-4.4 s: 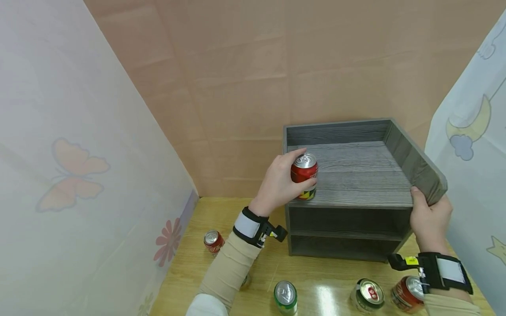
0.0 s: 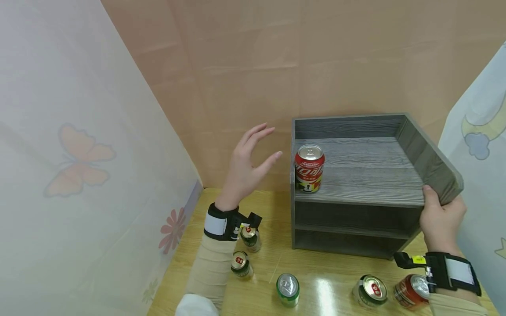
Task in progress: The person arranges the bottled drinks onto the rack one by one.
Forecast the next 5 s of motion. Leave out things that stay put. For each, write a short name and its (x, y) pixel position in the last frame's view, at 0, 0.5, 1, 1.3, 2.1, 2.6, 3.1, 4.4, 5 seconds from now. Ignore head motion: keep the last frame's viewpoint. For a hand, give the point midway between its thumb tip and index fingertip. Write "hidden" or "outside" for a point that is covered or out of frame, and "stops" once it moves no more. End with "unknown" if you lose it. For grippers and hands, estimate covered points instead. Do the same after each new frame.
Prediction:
green and white beer can with gold lid: (251, 239) (251, 239) (251, 239) (251, 239) (251, 239) (251, 239) (252, 237) (258, 223) (261, 214)
left hand: (282, 141) (270, 154) (266, 173) (263, 182) (259, 205) (263, 222) (263, 236) (260, 221) (265, 209)

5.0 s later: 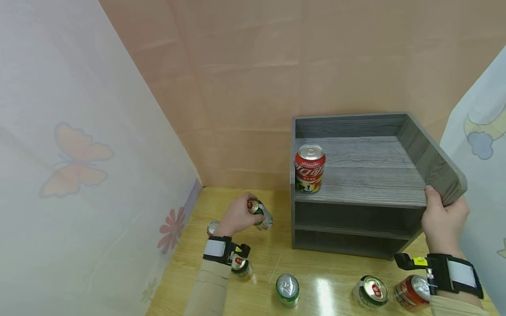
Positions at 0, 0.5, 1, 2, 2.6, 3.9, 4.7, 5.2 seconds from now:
green and white beer can with gold lid: (260, 215) (264, 216) (274, 219) (306, 226) (315, 231) (318, 217) (323, 211) (323, 211)
left hand: (265, 209) (272, 209) (284, 216) (317, 231) (326, 233) (327, 220) (328, 211) (329, 213)

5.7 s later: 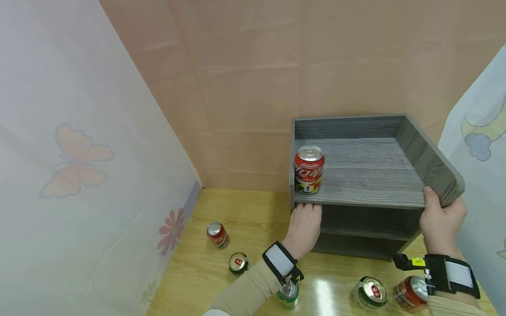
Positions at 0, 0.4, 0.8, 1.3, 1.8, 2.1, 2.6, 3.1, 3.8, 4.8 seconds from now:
left hand: (323, 215) (323, 215) (323, 216) (326, 216) (322, 222) (319, 225) (274, 206) (241, 198) (228, 224) (225, 232)

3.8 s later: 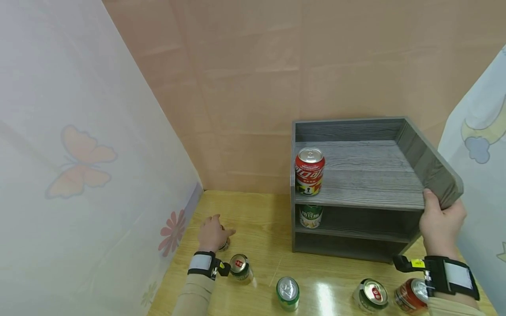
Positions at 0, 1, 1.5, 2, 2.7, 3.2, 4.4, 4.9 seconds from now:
red Coca-Cola can: (225, 243) (222, 237) (222, 237) (227, 225) (238, 199) (239, 187) (280, 126) (312, 121)
left hand: (229, 225) (226, 233) (225, 234) (227, 218) (238, 193) (242, 178) (286, 124) (323, 119)

